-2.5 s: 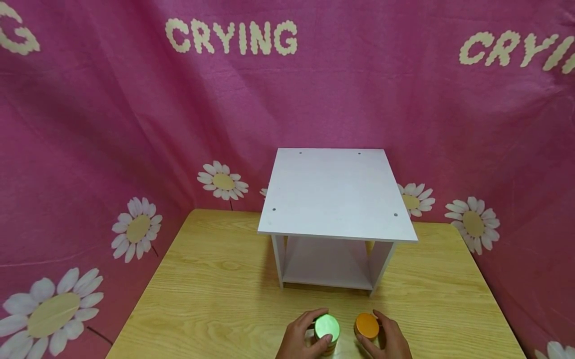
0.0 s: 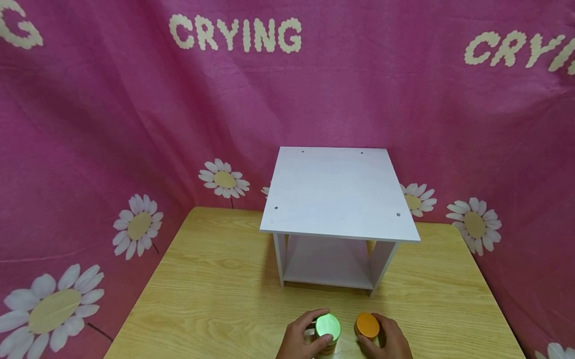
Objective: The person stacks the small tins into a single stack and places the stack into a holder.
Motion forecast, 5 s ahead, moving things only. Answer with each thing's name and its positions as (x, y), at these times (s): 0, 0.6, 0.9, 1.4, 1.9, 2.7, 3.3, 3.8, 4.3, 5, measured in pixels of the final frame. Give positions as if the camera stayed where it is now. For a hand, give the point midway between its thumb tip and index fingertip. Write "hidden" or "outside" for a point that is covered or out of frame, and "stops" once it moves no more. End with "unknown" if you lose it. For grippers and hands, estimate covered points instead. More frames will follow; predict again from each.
orange round tin: (367, 326) (366, 326) (366, 326) (367, 327) (368, 326) (368, 327) (364, 327) (362, 327) (358, 324) (355, 321)

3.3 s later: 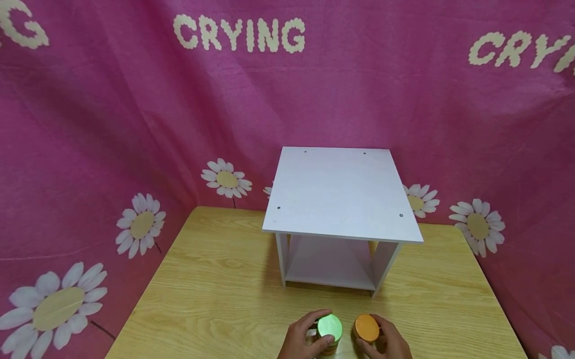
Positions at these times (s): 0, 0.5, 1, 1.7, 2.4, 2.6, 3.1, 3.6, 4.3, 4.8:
orange round tin: (366, 328) (364, 327) (360, 325) (357, 322) (354, 320) (351, 320) (345, 321) (340, 321) (336, 323) (335, 323)
right hand: (363, 320) (360, 317) (357, 315) (353, 313) (351, 311) (350, 312) (343, 314) (339, 314) (336, 314) (334, 316)

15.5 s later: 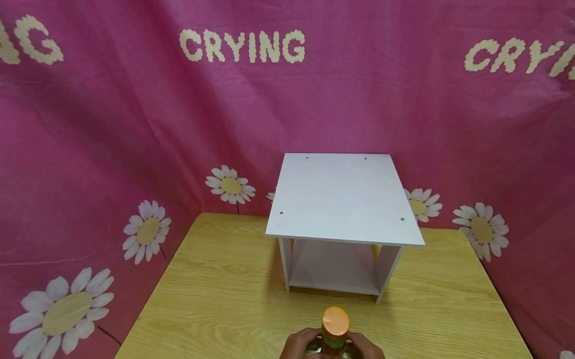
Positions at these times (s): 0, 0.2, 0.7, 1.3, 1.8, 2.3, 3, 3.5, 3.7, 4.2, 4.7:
orange round tin: (335, 323) (335, 322) (337, 321) (337, 316) (336, 313) (339, 312) (340, 317) (339, 312) (340, 310) (340, 304) (340, 297)
green round tin: (334, 340) (334, 340) (335, 338) (335, 334) (336, 332) (338, 331) (339, 335) (338, 332) (339, 329) (339, 323) (339, 318)
reddish-brown round tin: (332, 351) (333, 350) (333, 348) (334, 345) (334, 342) (338, 342) (338, 345) (338, 342) (339, 339) (338, 334) (338, 329)
left hand: (333, 334) (333, 334) (334, 331) (337, 330) (337, 327) (341, 328) (341, 328) (340, 327) (340, 324) (338, 320) (338, 315)
right hand: (339, 336) (338, 335) (338, 334) (339, 331) (340, 329) (343, 329) (345, 331) (343, 329) (344, 327) (343, 322) (342, 319)

